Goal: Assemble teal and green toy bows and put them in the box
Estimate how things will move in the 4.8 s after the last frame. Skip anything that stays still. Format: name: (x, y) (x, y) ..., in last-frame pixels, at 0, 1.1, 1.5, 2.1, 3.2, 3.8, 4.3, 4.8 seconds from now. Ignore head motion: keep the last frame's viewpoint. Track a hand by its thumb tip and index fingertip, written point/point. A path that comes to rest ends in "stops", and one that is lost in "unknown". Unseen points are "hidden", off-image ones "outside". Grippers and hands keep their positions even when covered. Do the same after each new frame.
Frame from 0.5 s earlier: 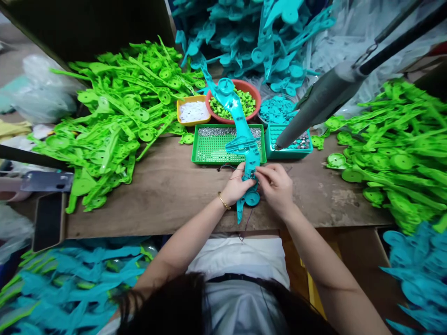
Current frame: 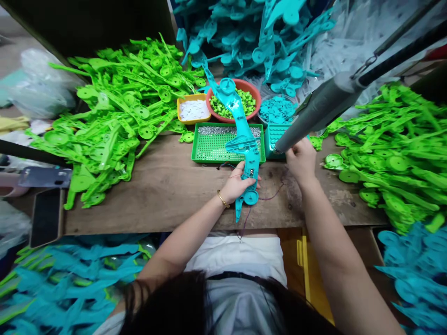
teal toy bow body: (244, 139) (243, 139) (226, 128) (225, 191) stops
thin wire with LED lights: (257, 202) (243, 220) (222, 228) (169, 216) (204, 212) (236, 197) (251, 201) (258, 188)
left hand: (261, 181)/(253, 169) (258, 179)/(257, 166) (220, 200)/(209, 162) (187, 202)/(190, 203) (139, 173)/(147, 171) (193, 180)/(205, 172) (254, 197)/(267, 185) (224, 173)/(239, 173)
right hand: (287, 147)/(283, 148) (252, 174)/(257, 167) (240, 182)/(241, 169) (248, 195)/(246, 186) (265, 217)/(264, 208) (280, 192)/(285, 181) (253, 201)/(248, 196) (337, 179)/(339, 182)

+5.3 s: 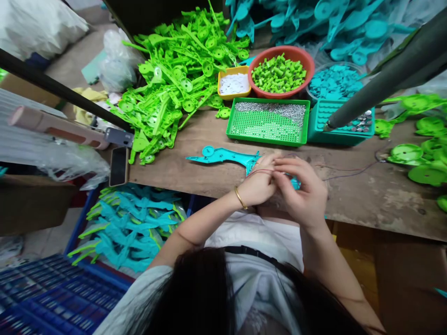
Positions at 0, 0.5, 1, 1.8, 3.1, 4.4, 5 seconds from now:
teal toy bow body: (251, 163) (251, 163) (259, 171) (259, 171) (256, 171) (271, 178) (272, 175)
thin wire with LED lights: (307, 171) (289, 169) (290, 171) (290, 171) (295, 170) (277, 173) (279, 171)
left hand: (290, 178)/(295, 168) (267, 169)/(266, 176) (259, 186)/(255, 172) (258, 181)/(254, 172) (239, 160)/(243, 156) (195, 157)/(195, 150) (254, 180)/(255, 178)
right hand: (280, 173)/(277, 169) (277, 176)/(278, 177) (281, 172)/(282, 172) (270, 171)/(271, 173) (266, 181)/(264, 178) (317, 190)/(318, 177) (346, 156)/(346, 155)

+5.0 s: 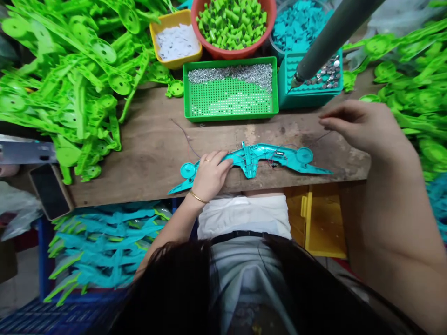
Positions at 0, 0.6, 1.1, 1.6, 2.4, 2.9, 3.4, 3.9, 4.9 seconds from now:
teal toy bow body: (249, 159) (250, 159) (249, 164) (249, 166) (236, 164) (236, 158) stops
thin wire with LED lights: (255, 151) (256, 153) (255, 157) (255, 159) (244, 154) (175, 139) (201, 138) (216, 141) (205, 154)
green bow limb piece: hidden hidden hidden hidden hidden hidden hidden (154, 166) (169, 169)
left hand: (231, 166)/(233, 163) (223, 155)/(223, 157) (230, 165)/(230, 166) (227, 162)/(227, 165) (205, 181)/(201, 170) (167, 168)/(163, 158) outside (119, 147)/(118, 141) (198, 177)/(191, 160)
right hand: (319, 121)/(318, 119) (288, 169)/(282, 165) (289, 151)/(276, 148) (286, 154)/(285, 156) (261, 134)/(260, 129) (176, 139)/(180, 139) (201, 142)/(204, 143) (215, 150)/(218, 149) (209, 155)/(209, 153)

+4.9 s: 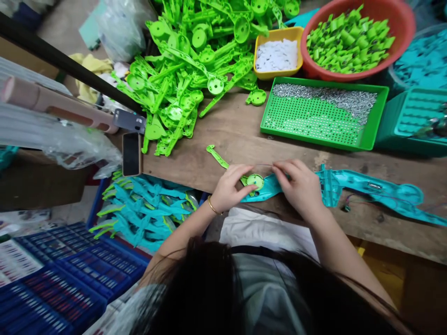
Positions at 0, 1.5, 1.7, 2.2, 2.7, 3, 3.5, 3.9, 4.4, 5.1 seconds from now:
thin wire with LED lights: (271, 167) (230, 168) (230, 166) (231, 164) (232, 163) (231, 162) (234, 164) (240, 170) (241, 170) (237, 172)
green bow limb piece: (233, 169) (231, 170) (232, 168) (234, 168) (235, 166) (234, 165) (236, 167) (239, 173) (240, 177) (236, 175)
left hand: (256, 186)/(256, 168) (219, 158)/(221, 161) (220, 157)/(222, 160) (222, 155)/(223, 157) (222, 157)/(225, 155) (223, 156)/(225, 157) (224, 163)/(226, 155) (233, 168)/(238, 163) (233, 175)/(239, 163) (230, 168)/(235, 166)
right hand: (275, 169)/(272, 166) (234, 183)/(234, 177) (234, 182)/(234, 177) (234, 181)/(233, 176) (237, 180)/(237, 175) (237, 178)/(237, 175) (238, 179)/(238, 176) (243, 172)/(242, 173) (240, 168)/(242, 173) (239, 175)/(241, 177)

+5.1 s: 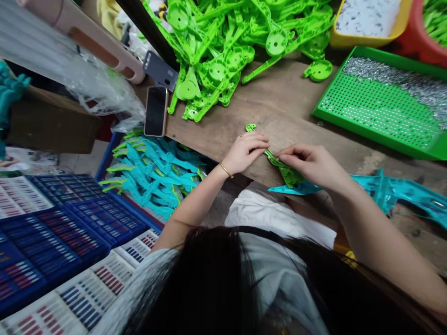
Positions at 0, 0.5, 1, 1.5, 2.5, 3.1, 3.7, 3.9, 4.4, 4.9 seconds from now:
teal toy bow body: (383, 191) (383, 191) (383, 191) (383, 191) (383, 191) (383, 191) (383, 191) (383, 191) (383, 191) (400, 183)
thin wire with LED lights: (273, 154) (273, 157) (272, 160) (271, 160) (271, 159) (276, 164) (288, 168) (291, 168) (300, 171) (316, 171)
left hand: (266, 148)/(270, 148) (268, 150)/(269, 151) (267, 155)/(268, 154) (268, 154)/(267, 155) (268, 154)/(268, 155) (266, 156)/(268, 155) (271, 177)/(281, 171) (272, 177)/(281, 172) (272, 177)/(283, 173) (308, 193)/(309, 174)
right hand: (279, 157)/(276, 160) (281, 161)/(280, 164) (277, 163)/(280, 165) (277, 165)/(278, 167) (271, 164)/(277, 165) (281, 177)/(281, 178) (297, 174)/(296, 176) (303, 170)/(304, 173) (314, 173)/(315, 177) (316, 174)/(316, 178)

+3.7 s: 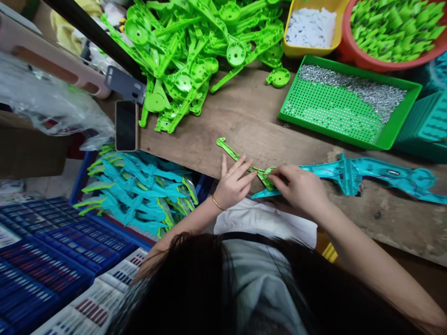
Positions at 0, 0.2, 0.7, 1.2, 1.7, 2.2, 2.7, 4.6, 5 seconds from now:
teal toy bow body: (347, 174) (347, 174) (347, 174) (352, 175) (354, 175) (355, 174) (357, 173) (354, 175) (354, 175)
thin wire with LED lights: (263, 171) (265, 171) (274, 172) (288, 172) (301, 174) (303, 171) (314, 170) (310, 168) (310, 168)
left hand: (249, 181)/(257, 174) (250, 181)/(257, 175) (250, 181)/(259, 175) (283, 193)/(281, 175) (291, 195)/(291, 175) (289, 195)/(291, 176) (288, 194)/(290, 176) (235, 158)/(236, 155) (218, 144)/(219, 140)
right hand: (271, 176)/(271, 177) (276, 171)/(278, 173) (286, 173)/(289, 176) (289, 174)/(290, 177) (301, 177)/(297, 178) (304, 172)/(303, 175) (317, 170)/(317, 172) unknown

